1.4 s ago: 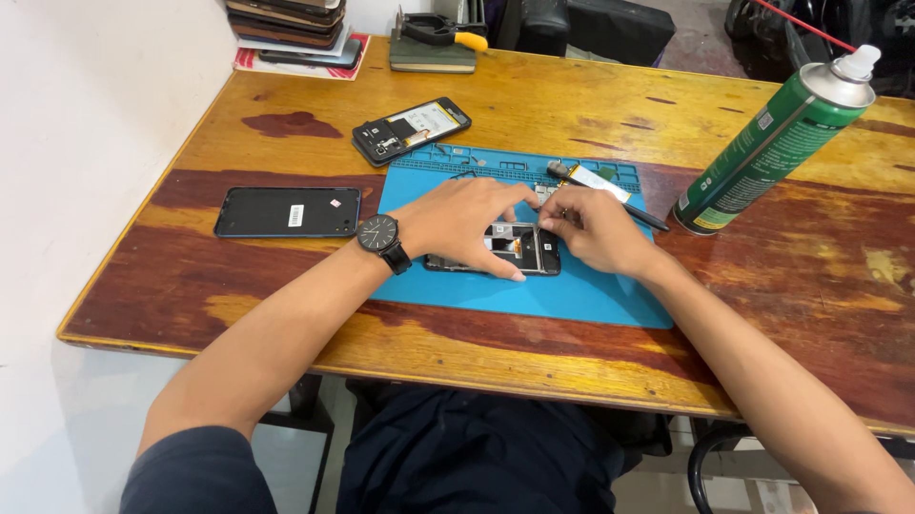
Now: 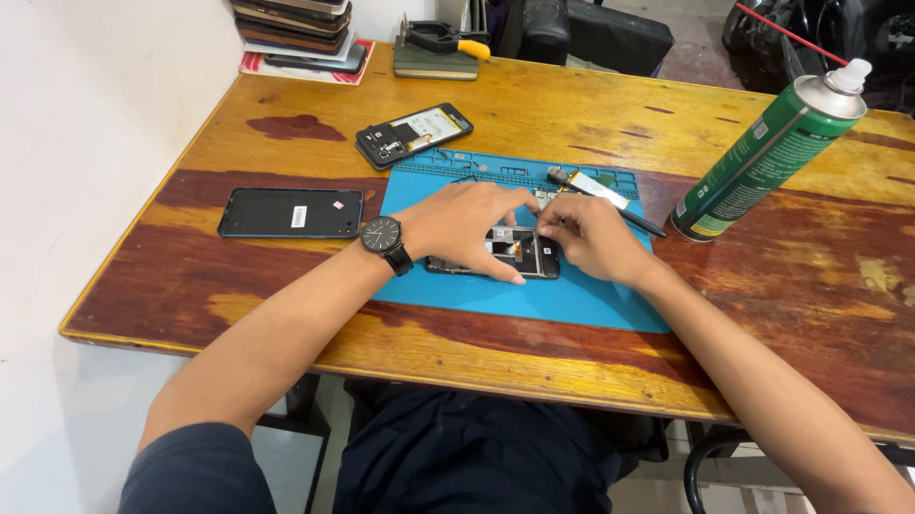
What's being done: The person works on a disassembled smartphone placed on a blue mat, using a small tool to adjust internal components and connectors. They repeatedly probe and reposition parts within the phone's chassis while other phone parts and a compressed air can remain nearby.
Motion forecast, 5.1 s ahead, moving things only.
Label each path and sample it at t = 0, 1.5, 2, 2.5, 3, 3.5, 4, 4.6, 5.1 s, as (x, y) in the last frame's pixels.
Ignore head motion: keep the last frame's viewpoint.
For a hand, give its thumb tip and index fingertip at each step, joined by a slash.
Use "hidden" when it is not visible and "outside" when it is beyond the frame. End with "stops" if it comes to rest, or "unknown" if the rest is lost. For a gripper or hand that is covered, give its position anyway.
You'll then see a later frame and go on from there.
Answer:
right hand: (545, 235)/(543, 230) (536, 242)/(535, 238) (530, 243)/(534, 238) (532, 236)/(532, 228) (530, 243)/(528, 237) (532, 236)/(530, 229) (532, 245)/(523, 238) (531, 249)/(523, 241) (536, 240)/(526, 232)

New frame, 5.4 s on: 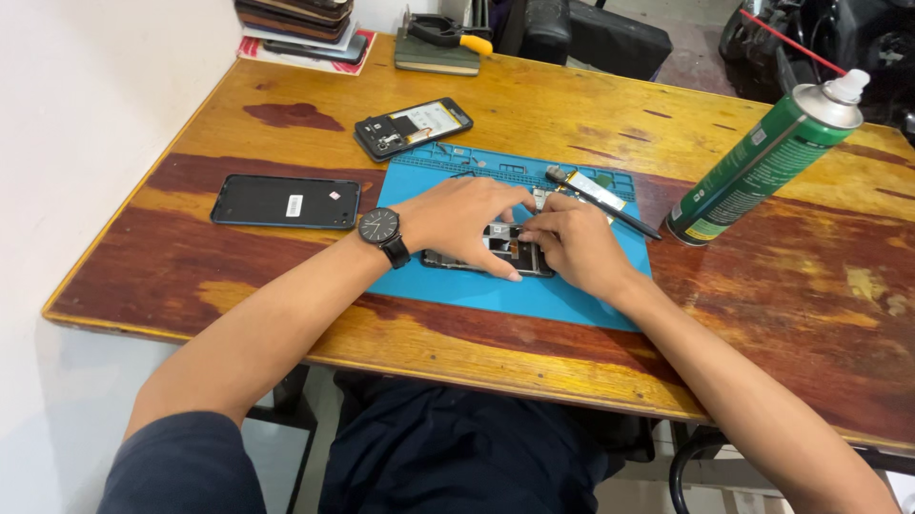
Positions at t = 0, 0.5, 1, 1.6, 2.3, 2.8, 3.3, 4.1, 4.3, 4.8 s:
right hand: (533, 238)/(525, 231) (538, 241)/(526, 234) (539, 241)/(526, 236) (540, 236)/(526, 234) (546, 241)/(533, 235) (544, 233)/(534, 229) (546, 239)/(532, 230) stops

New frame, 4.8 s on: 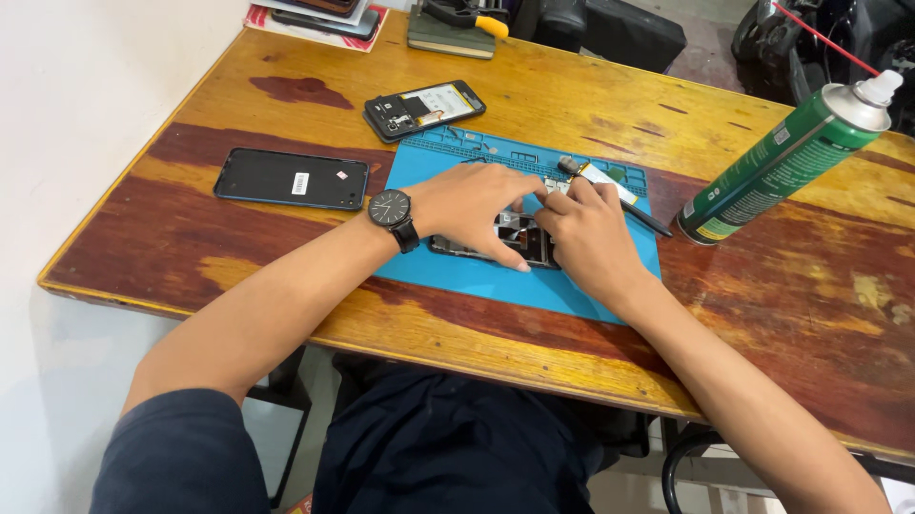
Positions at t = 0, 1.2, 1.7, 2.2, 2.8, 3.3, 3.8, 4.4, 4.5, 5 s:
left hand: (519, 272)/(537, 200) (517, 270)/(536, 201) (516, 270)/(538, 202) (516, 271)/(535, 202) (516, 271)/(536, 200) (516, 271)/(534, 202) (520, 269)/(533, 227) (517, 267)/(537, 224) (518, 267)/(540, 209) (515, 260)/(536, 203)
right hand: (560, 233)/(541, 221) (552, 241)/(533, 235) (556, 242)/(536, 234) (557, 239)/(538, 230) (543, 242)/(531, 232) (546, 249)/(529, 241) (573, 212)/(562, 206) (914, 137)/(886, 121) outside (810, 129)/(869, 127)

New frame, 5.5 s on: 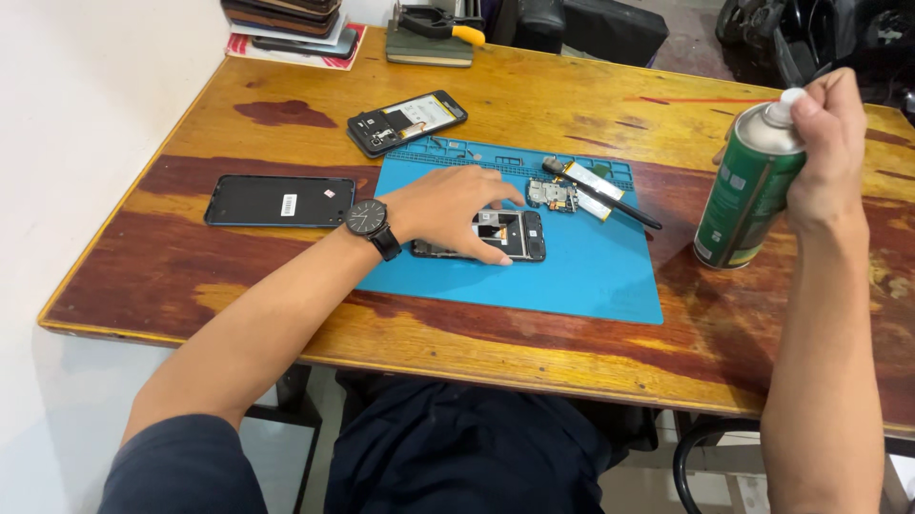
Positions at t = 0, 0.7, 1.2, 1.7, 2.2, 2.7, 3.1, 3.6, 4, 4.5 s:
green spray can with red straw: (748, 188) (683, 234) (669, 241) (670, 242) (712, 233) (776, 171) (774, 180) (782, 185) stops
left hand: (500, 264)/(516, 205) (498, 265)/(513, 208) (499, 266)/(512, 210) (499, 267)/(512, 211) (499, 266)/(512, 212) (497, 264)/(510, 212) (496, 265)/(506, 223) (494, 268)/(503, 235) (498, 266)/(511, 240) (500, 266)/(502, 212)
right hand: (811, 97)/(801, 113) (645, 190)/(685, 188) (624, 205)/(663, 199) (627, 206)/(666, 201) (693, 158)/(713, 175) outside/(845, 95) (905, 98)/(818, 110) (847, 130)/(839, 122) (547, 233)/(548, 201) (534, 267)/(535, 227)

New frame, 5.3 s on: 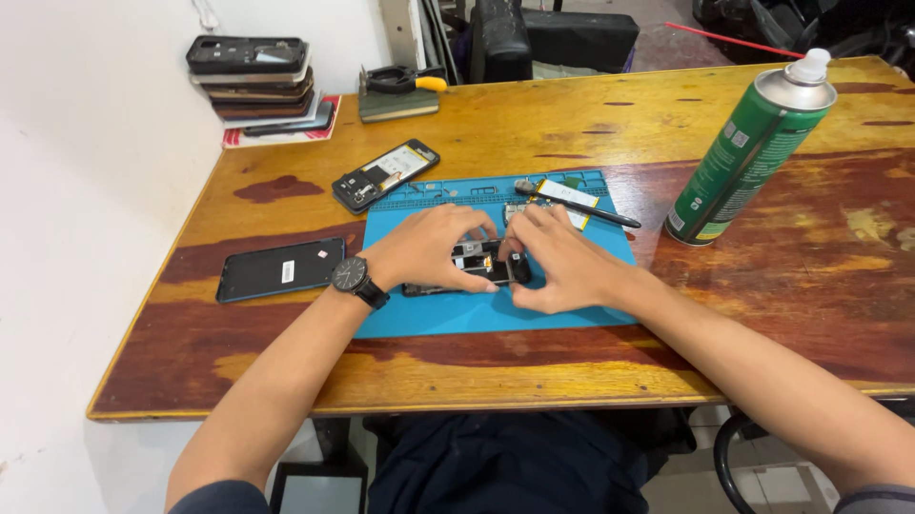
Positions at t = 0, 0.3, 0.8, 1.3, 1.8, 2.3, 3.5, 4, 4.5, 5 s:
black cleaning brush: (578, 206) (578, 206) (578, 206) (578, 206) (578, 198) (575, 189) (566, 203) (570, 194) (552, 229) (542, 230)
left hand: (487, 291)/(489, 236) (489, 293)/(492, 236) (491, 294)/(500, 256) (488, 294)/(493, 261) (490, 293)/(498, 260) (488, 293)/(496, 259) (489, 291)/(490, 234) (486, 290)/(495, 222) stops
right hand: (515, 292)/(517, 255) (515, 298)/(515, 258) (535, 226)/(545, 227) (532, 227)/(534, 231) (565, 205)/(572, 199) (586, 197)/(591, 187) (559, 198)/(589, 213) (573, 187)/(600, 205) (534, 233)/(584, 231) (522, 238)/(577, 233)

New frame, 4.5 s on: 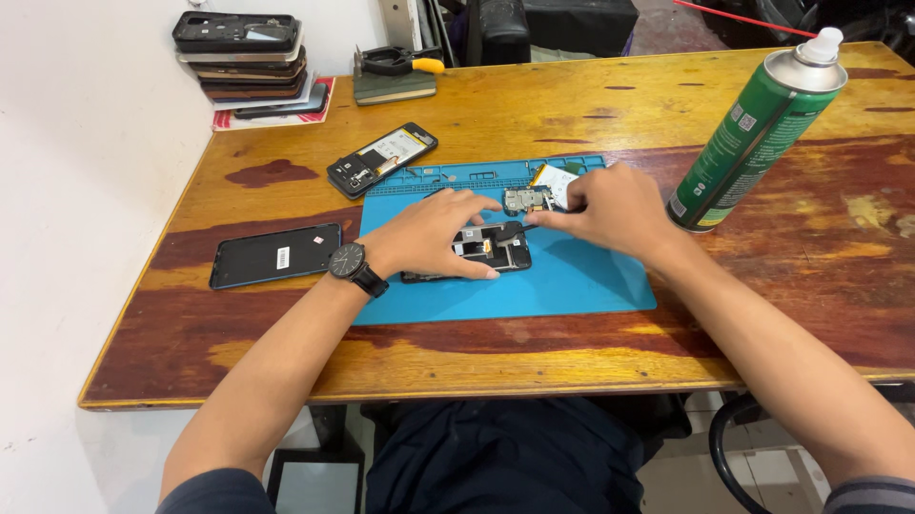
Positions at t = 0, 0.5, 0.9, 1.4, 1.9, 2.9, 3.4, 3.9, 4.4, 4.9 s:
black cleaning brush: (555, 217) (545, 218) (544, 218) (548, 210) (551, 212) (545, 237) (550, 215) (556, 252) (553, 217) (554, 239)
right hand: (537, 220)/(587, 219) (525, 225)/(580, 221) (526, 223)/(580, 221) (524, 218)/(574, 214) (525, 221)/(571, 213) (529, 242)/(571, 237) (529, 227)/(573, 218) (539, 259)/(597, 251) (528, 228)/(557, 223) (538, 254)/(572, 256)

